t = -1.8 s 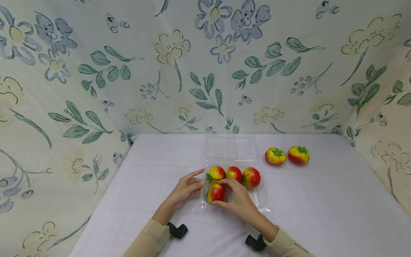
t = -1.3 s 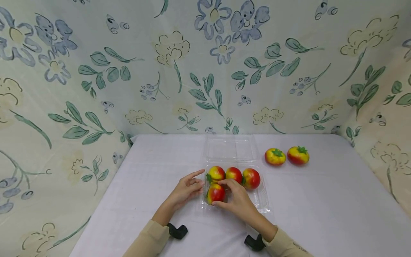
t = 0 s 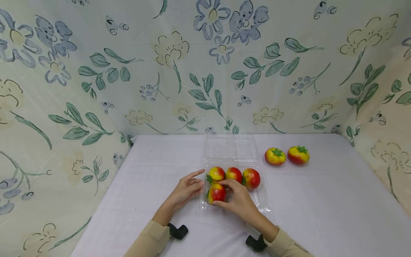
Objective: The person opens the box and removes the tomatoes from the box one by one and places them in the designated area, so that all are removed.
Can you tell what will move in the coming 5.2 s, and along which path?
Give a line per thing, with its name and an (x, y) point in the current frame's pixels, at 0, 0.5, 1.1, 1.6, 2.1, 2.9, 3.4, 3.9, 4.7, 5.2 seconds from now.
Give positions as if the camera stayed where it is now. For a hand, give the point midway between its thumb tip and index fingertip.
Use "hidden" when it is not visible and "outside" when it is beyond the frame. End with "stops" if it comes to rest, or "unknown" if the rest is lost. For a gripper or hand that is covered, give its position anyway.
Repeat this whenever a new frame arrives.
red and yellow tomato: (216, 193) (217, 193) (219, 191) (223, 190) (229, 188) (241, 183) (248, 179) (258, 176) (268, 175) (277, 174)
right hand: (219, 194) (220, 194) (224, 191) (229, 190) (236, 188) (250, 183) (257, 180) (267, 176) (279, 175) (287, 175)

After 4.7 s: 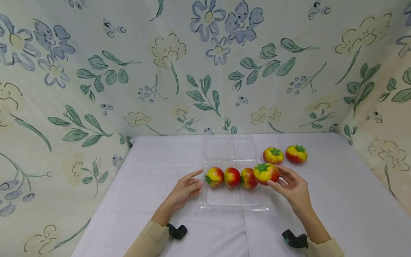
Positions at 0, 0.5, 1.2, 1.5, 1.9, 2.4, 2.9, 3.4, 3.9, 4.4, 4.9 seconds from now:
red and yellow tomato: (266, 174) (274, 173) (285, 172) (291, 172) (299, 170) (307, 168) (310, 169) (313, 170) (320, 168) (324, 166) (326, 164)
right hand: (276, 174) (284, 174) (296, 174) (301, 173) (311, 171) (319, 170) (322, 170) (325, 171) (332, 170) (335, 168) (338, 166)

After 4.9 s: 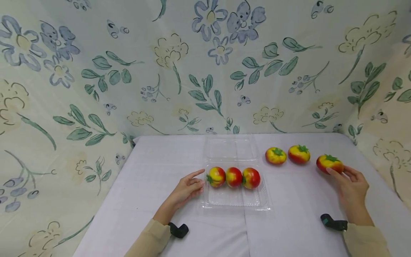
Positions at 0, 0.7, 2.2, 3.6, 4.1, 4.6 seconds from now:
red and yellow tomato: (329, 165) (331, 159) (326, 153) stops
right hand: (341, 167) (342, 160) (338, 154) stops

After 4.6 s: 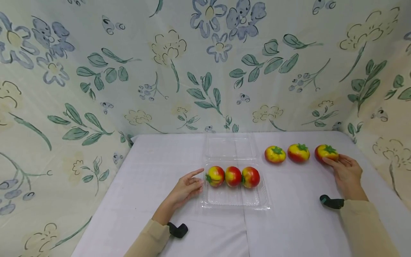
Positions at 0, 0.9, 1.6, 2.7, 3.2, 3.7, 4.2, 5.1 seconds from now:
right hand: (338, 155) (342, 161) (337, 166) (318, 167) (304, 168) (288, 167) (276, 167) (258, 170)

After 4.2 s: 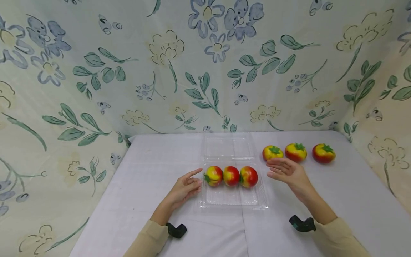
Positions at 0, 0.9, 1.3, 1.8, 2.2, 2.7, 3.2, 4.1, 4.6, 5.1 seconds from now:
red and yellow tomato: (249, 177) (249, 177) (248, 177) (249, 177) (249, 176) (249, 176) (249, 175) (250, 173) (252, 171) (258, 169)
right hand: (273, 166) (256, 170) (254, 172) (253, 174) (253, 176) (252, 176) (253, 175) (256, 172) (259, 170) (266, 167)

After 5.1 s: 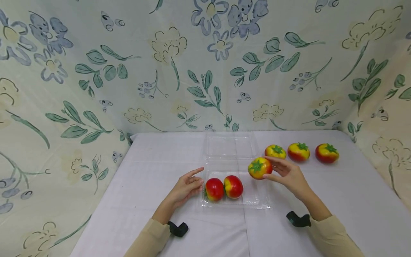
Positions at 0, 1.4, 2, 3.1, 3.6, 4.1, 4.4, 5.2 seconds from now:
red and yellow tomato: (260, 168) (278, 170) (280, 171) (282, 174) (281, 175) (281, 177) stops
right hand: (269, 166) (289, 168) (292, 169) (292, 173) (291, 173) (290, 175) (290, 175) (294, 176)

